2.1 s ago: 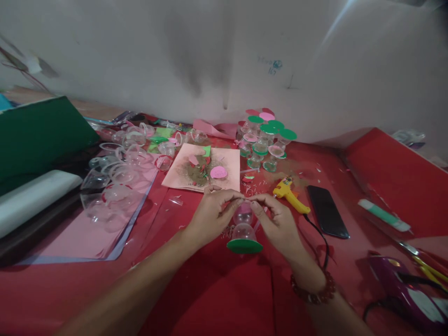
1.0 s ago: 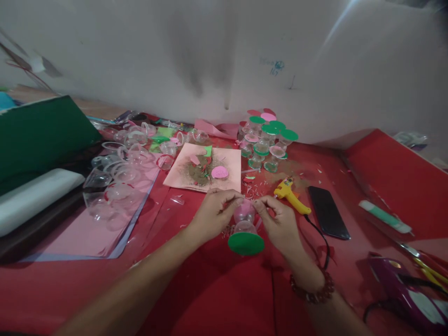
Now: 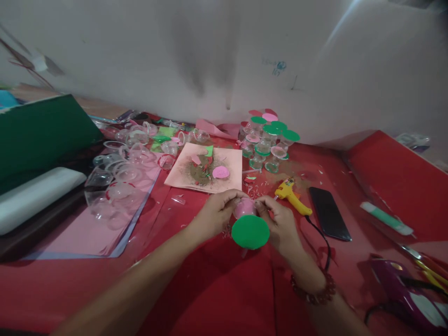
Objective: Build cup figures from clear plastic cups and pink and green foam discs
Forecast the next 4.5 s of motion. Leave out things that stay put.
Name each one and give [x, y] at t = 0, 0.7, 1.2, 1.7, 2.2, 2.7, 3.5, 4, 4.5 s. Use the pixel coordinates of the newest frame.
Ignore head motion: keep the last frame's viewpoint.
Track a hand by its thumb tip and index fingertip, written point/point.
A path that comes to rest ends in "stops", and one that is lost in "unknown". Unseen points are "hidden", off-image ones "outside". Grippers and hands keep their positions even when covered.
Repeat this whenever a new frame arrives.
clear plastic cup figure with pink and green discs: [249, 221] [245, 215] [250, 213] [244, 215] [251, 218] [248, 215] [248, 212] [245, 210] [247, 207]
left hand: [244, 201]/[250, 206] [250, 210]/[249, 204] [249, 203]/[248, 202] [244, 198]/[243, 205] [248, 200]/[245, 210] [247, 198]/[244, 205] [251, 204]/[245, 208] [245, 202]/[242, 203] [247, 204]/[242, 205]

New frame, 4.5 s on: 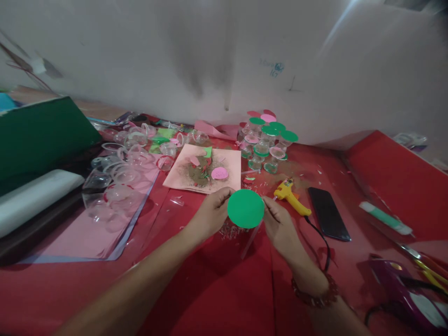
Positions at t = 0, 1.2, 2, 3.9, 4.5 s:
clear plastic cup figure with pink and green discs: [246, 208] [259, 201] [265, 198] [244, 208] [254, 210]
left hand: [245, 205]/[241, 207] [243, 198]/[238, 211] [244, 209]/[238, 219] [247, 207]/[239, 211] [241, 200]/[234, 211]
right hand: [258, 201]/[256, 218] [261, 201]/[266, 217] [267, 201]/[269, 213] [262, 197]/[263, 214] [257, 204]/[260, 213]

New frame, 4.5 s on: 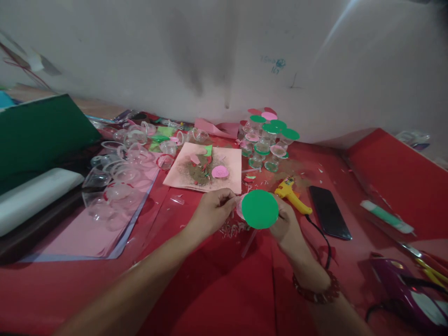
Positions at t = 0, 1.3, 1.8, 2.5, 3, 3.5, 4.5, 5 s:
clear plastic cup figure with pink and green discs: [255, 209] [249, 202] [248, 205] [247, 212] [255, 214] [253, 210] [256, 217] [255, 215]
right hand: [258, 202]/[261, 212] [258, 199]/[254, 211] [254, 201]/[249, 215] [254, 201]/[256, 219] [257, 201]/[260, 219] [260, 201]/[261, 217] [255, 207]/[258, 217] [256, 201]/[257, 217]

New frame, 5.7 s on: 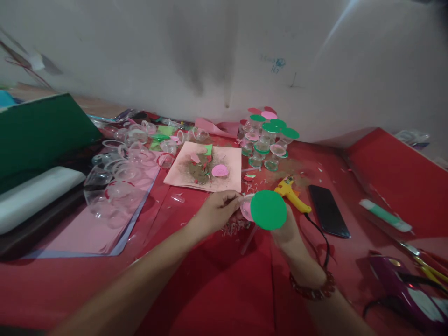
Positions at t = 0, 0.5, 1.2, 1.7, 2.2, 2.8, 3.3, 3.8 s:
clear plastic cup figure with pink and green discs: [261, 209] [243, 206] [243, 203] [258, 188] [251, 188] [245, 187] [261, 189] [253, 186]
left hand: [249, 200]/[242, 212] [244, 199]/[238, 205] [238, 203]/[237, 209] [241, 198]/[239, 175] [264, 197]/[258, 186] [236, 181]/[245, 197] [241, 184]/[239, 197] [244, 186]/[236, 200]
right hand: [256, 202]/[259, 208] [254, 201]/[251, 216] [251, 201]/[250, 215] [266, 194]/[264, 204] [276, 187]/[268, 200] [269, 192]/[265, 187] [269, 193]/[270, 201] [259, 197]/[259, 206]

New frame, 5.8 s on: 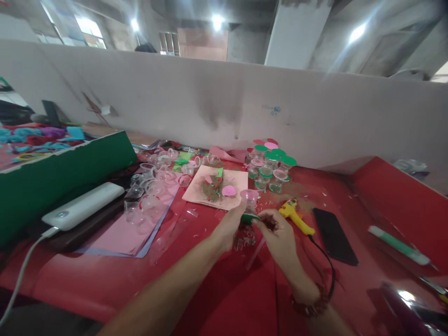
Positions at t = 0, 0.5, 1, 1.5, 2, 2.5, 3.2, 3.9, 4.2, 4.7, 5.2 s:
left hand: [247, 197]/[255, 215] [252, 206]/[254, 218] [253, 203]/[257, 217] [247, 201]/[252, 209] [249, 201]/[253, 205] [257, 209]/[255, 199] [260, 215]/[256, 201] [258, 226]/[256, 212] [255, 223]/[255, 211] [255, 221]/[253, 207] [256, 223]/[254, 208]
right hand: [253, 220]/[258, 219] [253, 222]/[258, 226] [253, 220]/[259, 226] [261, 214]/[259, 221] [263, 212]/[260, 216] [268, 208]/[266, 212] [259, 213]/[259, 219] [257, 217]/[256, 223] [254, 218]/[252, 226] [255, 220]/[253, 222] [256, 220]/[253, 222]

